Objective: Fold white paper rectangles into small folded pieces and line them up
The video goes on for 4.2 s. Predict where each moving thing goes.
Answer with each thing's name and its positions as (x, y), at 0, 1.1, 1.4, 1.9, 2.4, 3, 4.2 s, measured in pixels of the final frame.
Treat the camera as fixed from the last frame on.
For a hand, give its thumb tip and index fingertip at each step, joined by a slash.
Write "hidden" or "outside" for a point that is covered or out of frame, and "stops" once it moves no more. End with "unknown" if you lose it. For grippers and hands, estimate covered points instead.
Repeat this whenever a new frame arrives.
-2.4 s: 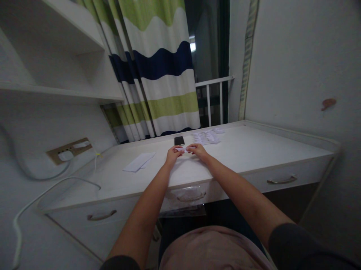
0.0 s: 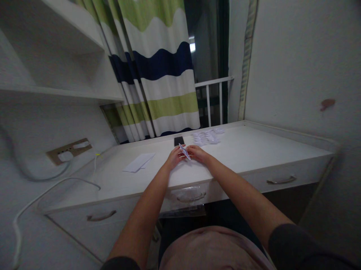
left hand: (184, 150)/(185, 146) (184, 154)/(186, 149) (184, 154)/(186, 148) (185, 153)/(186, 148) (186, 153)/(186, 148) (185, 153)/(185, 149) (177, 145)/(177, 148)

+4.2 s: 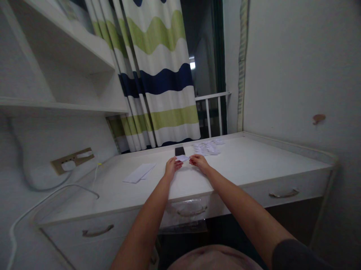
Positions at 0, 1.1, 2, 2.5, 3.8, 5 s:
small folded white paper boat: (183, 158) (199, 140) (221, 141) (223, 143) stops
left hand: (178, 156)/(177, 159) (192, 140)/(193, 141) (216, 143)/(217, 143) (218, 146)/(219, 146) (215, 142)/(216, 143) (173, 161)/(175, 169)
right hand: (188, 158)/(190, 159) (204, 138)/(206, 138) (227, 140)/(227, 141) (228, 143)/(229, 143) (232, 143)/(231, 144) (191, 158)/(193, 166)

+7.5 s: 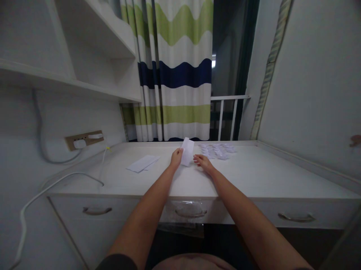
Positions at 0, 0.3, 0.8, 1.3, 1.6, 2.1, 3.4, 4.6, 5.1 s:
white paper rectangle: (187, 151) (189, 155) (190, 157) stops
left hand: (182, 149)/(184, 151) (182, 150)/(186, 156) (185, 157)/(184, 157) (185, 157)/(185, 155) (184, 158)/(184, 155) (181, 155)/(184, 155) (189, 158)/(188, 160) stops

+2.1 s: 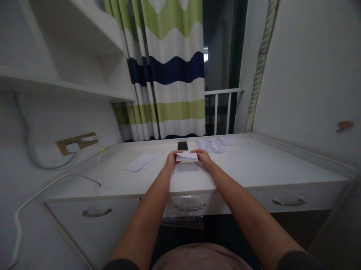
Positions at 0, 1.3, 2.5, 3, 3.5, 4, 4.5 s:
left hand: (178, 152)/(182, 152) (187, 154)/(185, 156) (188, 155)/(185, 157) (185, 154)/(184, 156) stops

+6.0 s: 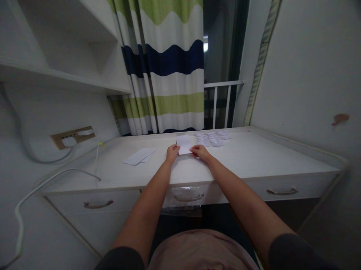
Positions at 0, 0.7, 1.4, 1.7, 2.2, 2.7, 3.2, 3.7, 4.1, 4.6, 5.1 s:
right hand: (188, 151)/(191, 151) (188, 151)/(190, 150) (189, 146)/(192, 148) (190, 147)/(192, 148) (191, 145)/(193, 145) (191, 145)/(194, 146) stops

